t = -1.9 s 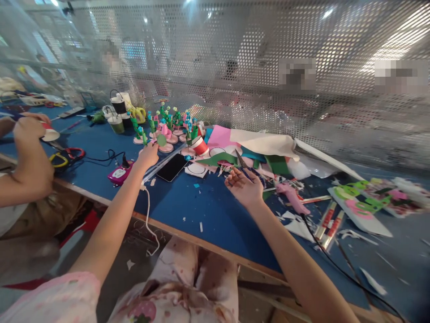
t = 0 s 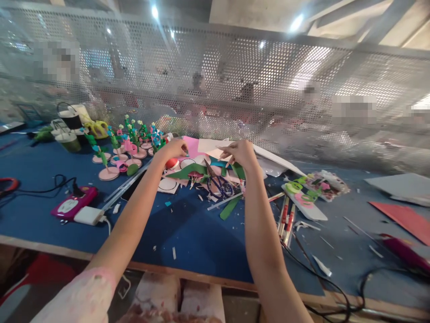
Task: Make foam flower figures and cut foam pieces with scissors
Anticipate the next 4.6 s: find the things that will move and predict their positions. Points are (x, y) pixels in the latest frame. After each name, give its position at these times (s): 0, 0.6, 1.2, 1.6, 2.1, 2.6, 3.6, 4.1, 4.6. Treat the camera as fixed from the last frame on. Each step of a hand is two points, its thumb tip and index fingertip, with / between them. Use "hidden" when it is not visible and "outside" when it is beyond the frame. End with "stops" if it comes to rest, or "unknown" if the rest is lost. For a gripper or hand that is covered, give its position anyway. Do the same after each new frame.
beige foam sheet: (215, 147) (224, 151) (224, 151) (224, 151) (224, 151) (224, 151) (224, 151) (223, 150) (229, 147)
left hand: (185, 156)/(187, 153) (207, 175)/(200, 158) (199, 170)/(197, 159) (158, 174)/(153, 170) (156, 180)/(146, 173) (156, 183)/(147, 175) unknown
right hand: (217, 144)/(223, 155) (214, 178)/(217, 171) (214, 176)/(219, 169) (208, 172)/(215, 172) (197, 176)/(205, 178) (209, 171)/(213, 173) (218, 164)/(226, 148) (219, 163)/(218, 151) (226, 150)/(223, 144)

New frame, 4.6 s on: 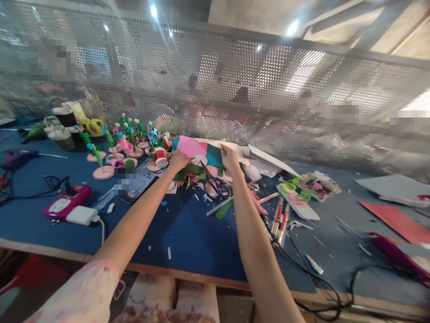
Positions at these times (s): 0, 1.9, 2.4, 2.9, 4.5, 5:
pink foam sheet: (191, 147) (197, 141) (194, 124) (195, 111) (200, 119) (190, 109)
beige foam sheet: (225, 147) (222, 128) (229, 126) (212, 130) hidden hidden
pale pink foam disc: hidden (204, 156) (199, 142) (197, 119) hidden hidden
left hand: (191, 159)/(182, 151) (191, 145)/(194, 138) (183, 136)/(185, 128) (176, 132)/(182, 122) (186, 127)/(188, 123) (175, 122)/(174, 120)
right hand: (222, 150)/(219, 144) (234, 133)/(228, 136) (241, 131)/(233, 133) (217, 145)/(215, 137) unknown

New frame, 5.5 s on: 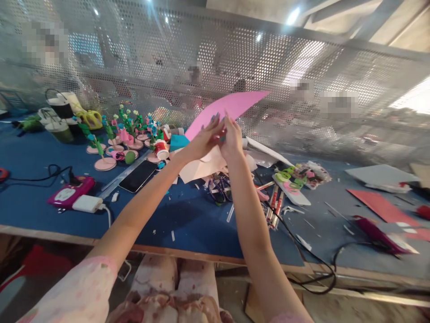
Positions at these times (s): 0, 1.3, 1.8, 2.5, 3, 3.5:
pink foam sheet: (225, 109) (200, 124) (188, 113) (172, 101) (189, 87) (211, 120)
blue-handled scissors: (217, 188) (222, 177) (230, 175) (240, 127) (223, 133) (235, 133)
left hand: (219, 137)/(226, 121) (188, 136)/(185, 130) (177, 123)/(175, 121) (165, 116)/(164, 114) (184, 121)/(189, 120) (207, 138)/(207, 120)
right hand: (224, 115)/(218, 114) (219, 180)/(222, 177) (223, 169)/(226, 170) (240, 132)/(243, 125) (217, 133)/(220, 136) (218, 127)/(214, 128)

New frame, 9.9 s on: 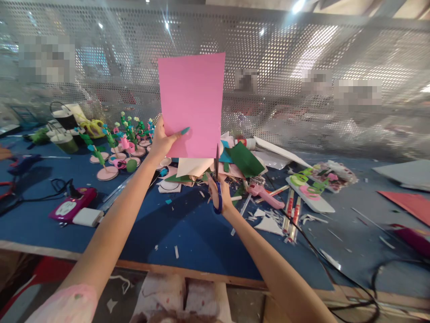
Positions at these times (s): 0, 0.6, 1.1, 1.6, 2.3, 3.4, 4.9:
pink foam sheet: (192, 105) (192, 105) (193, 105) (193, 105) (193, 106) (193, 106) (199, 112)
left hand: (188, 132)/(175, 110) (188, 132)/(175, 109) (188, 133)/(175, 110) (188, 134)/(174, 109) (188, 134)/(175, 108) (189, 134)/(177, 111) (195, 138)/(183, 114)

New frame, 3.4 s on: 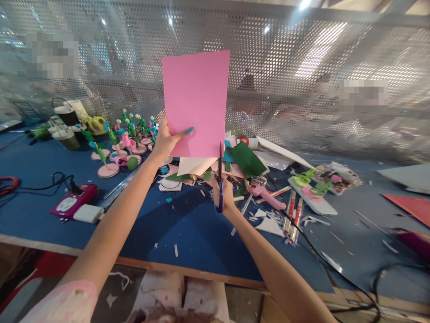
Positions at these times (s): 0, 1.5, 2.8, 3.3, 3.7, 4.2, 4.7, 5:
pink foam sheet: (196, 104) (202, 110) (186, 121) (185, 125) (185, 127) (189, 128) stops
left hand: (191, 133)/(179, 108) (198, 136)/(185, 111) (185, 146)/(167, 122) (185, 148)/(166, 125) (184, 148)/(165, 125) (189, 151)/(172, 129) stops

